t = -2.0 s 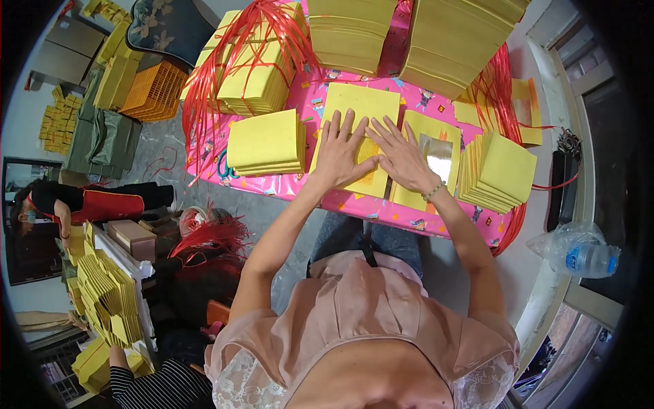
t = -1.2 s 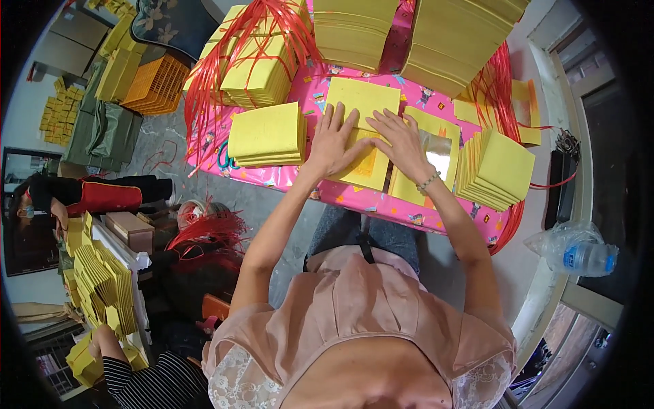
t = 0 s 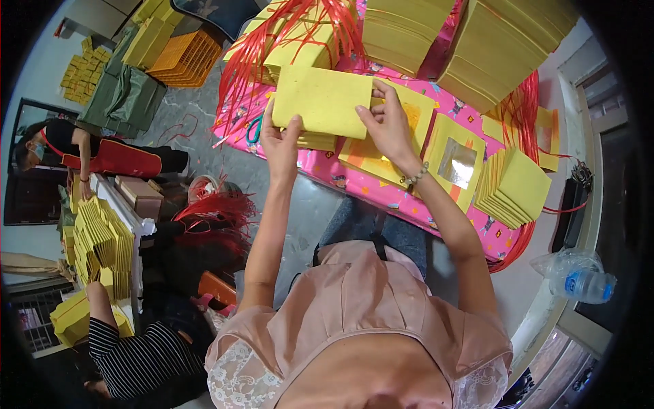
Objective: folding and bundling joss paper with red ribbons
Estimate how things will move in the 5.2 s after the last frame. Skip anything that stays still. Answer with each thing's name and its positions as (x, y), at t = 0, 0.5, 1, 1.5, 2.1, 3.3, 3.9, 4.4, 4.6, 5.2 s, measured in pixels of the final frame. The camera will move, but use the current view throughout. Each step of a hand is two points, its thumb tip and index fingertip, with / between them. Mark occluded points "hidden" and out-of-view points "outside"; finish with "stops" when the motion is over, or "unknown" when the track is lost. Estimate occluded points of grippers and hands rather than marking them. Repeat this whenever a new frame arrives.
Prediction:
yellow joss paper sheaf: (322, 100) (299, 102) (298, 118) (300, 119) (305, 112) stops
left hand: (298, 115)/(280, 98) (282, 114)/(269, 98) (284, 126)/(268, 117) (294, 131)/(288, 113) (314, 135)/(314, 118) (341, 168)/(349, 161) (345, 158)/(355, 153) (345, 162)/(354, 155) (346, 162)/(353, 157) (362, 175)/(366, 158)
right hand: (358, 109)/(376, 83) (342, 105)/(353, 78) (331, 114)/(335, 96) (334, 119)/(338, 103) (374, 178)/(380, 138) (404, 137)/(410, 120) (411, 140)/(418, 122) (410, 144)/(417, 128) (411, 145)/(417, 128) (407, 99)/(414, 82)

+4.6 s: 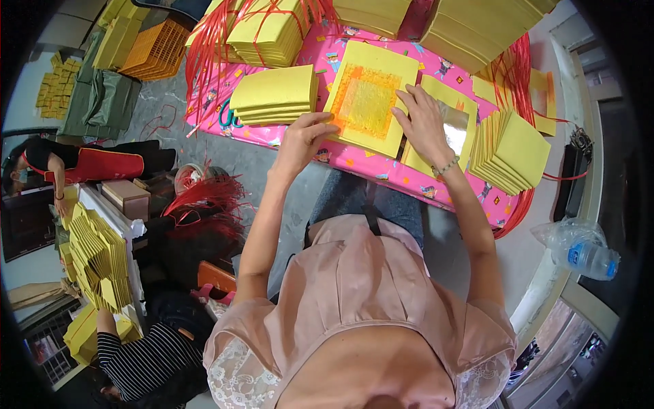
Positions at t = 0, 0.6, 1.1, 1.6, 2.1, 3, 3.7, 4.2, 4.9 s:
yellow joss paper sheaf: (369, 98) (369, 98) (370, 98) (369, 96) (370, 96) (370, 93) (378, 80) (375, 99) (400, 113)
left hand: (327, 134)/(334, 128) (346, 146)/(348, 128) (347, 146)/(352, 129) (344, 143)/(349, 128) (344, 138)/(345, 126) (351, 136)/(354, 115) (327, 106)/(329, 96) (330, 112)/(325, 99) (382, 113)/(384, 92)
right hand: (397, 110)/(402, 92) (388, 62)/(394, 43) (384, 59)/(388, 43) (376, 150)/(380, 131) (381, 136)/(384, 135) (380, 133)/(387, 131) (452, 67)/(439, 53) (441, 68)/(413, 57) (397, 90)/(377, 86)

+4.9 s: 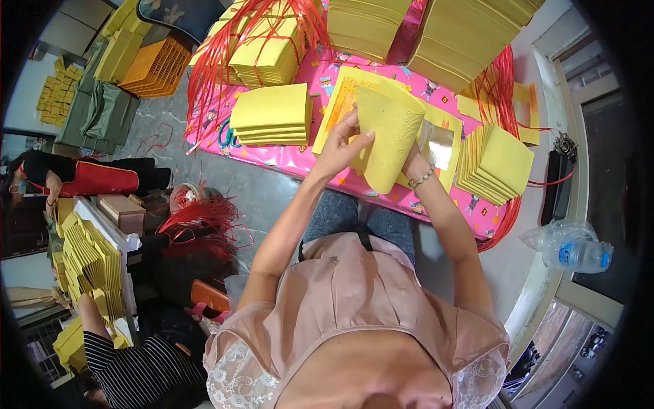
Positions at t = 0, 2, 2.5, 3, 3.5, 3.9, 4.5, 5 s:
yellow joss paper sheaf: (388, 133) (381, 138) (382, 142) (374, 148) (377, 149) (365, 141) (362, 168) (332, 161)
left hand: (371, 134)/(373, 114) (366, 127)/(368, 116) (363, 135)/(362, 122) (354, 140)/(354, 125) (352, 137)/(354, 123) (341, 133)/(343, 120) (347, 158)/(348, 149) (319, 166)/(316, 150)
right hand: (385, 112)/(367, 108) (382, 140)/(390, 119) (395, 127)/(391, 118) (396, 134)/(392, 131) (386, 153)/(379, 148) (377, 171)/(373, 164) (394, 149)/(391, 146) (381, 144)/(382, 143)

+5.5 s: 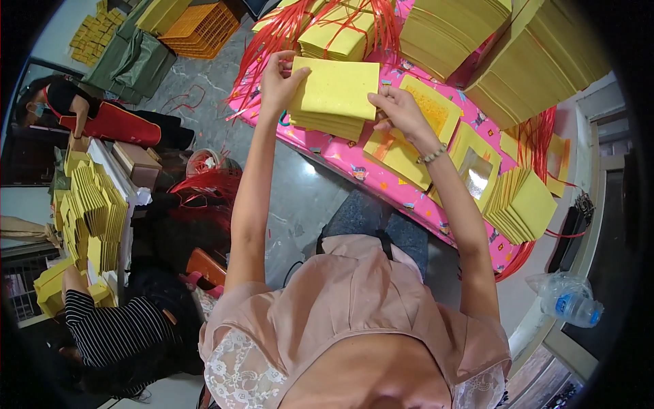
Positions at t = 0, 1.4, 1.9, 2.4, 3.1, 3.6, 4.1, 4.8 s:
yellow joss paper sheaf: (333, 87) (334, 102) (334, 91) stops
yellow joss paper sheaf: (419, 128) (419, 128) (419, 128) (419, 128) (420, 131) (425, 126) (429, 107) (423, 105)
left hand: (310, 71)/(296, 55) (335, 108)/(331, 89) (332, 105)/(328, 88) (331, 93)/(329, 85) (373, 161)/(381, 139) (384, 158)/(397, 142) (417, 153)/(431, 126) unknown
right hand: (369, 95)/(372, 102) (359, 112)/(366, 116) (417, 178)/(424, 163) (416, 183)/(421, 173) (422, 170)/(423, 170) (427, 166)/(428, 167) (452, 105)/(452, 113) (432, 90)/(432, 86)

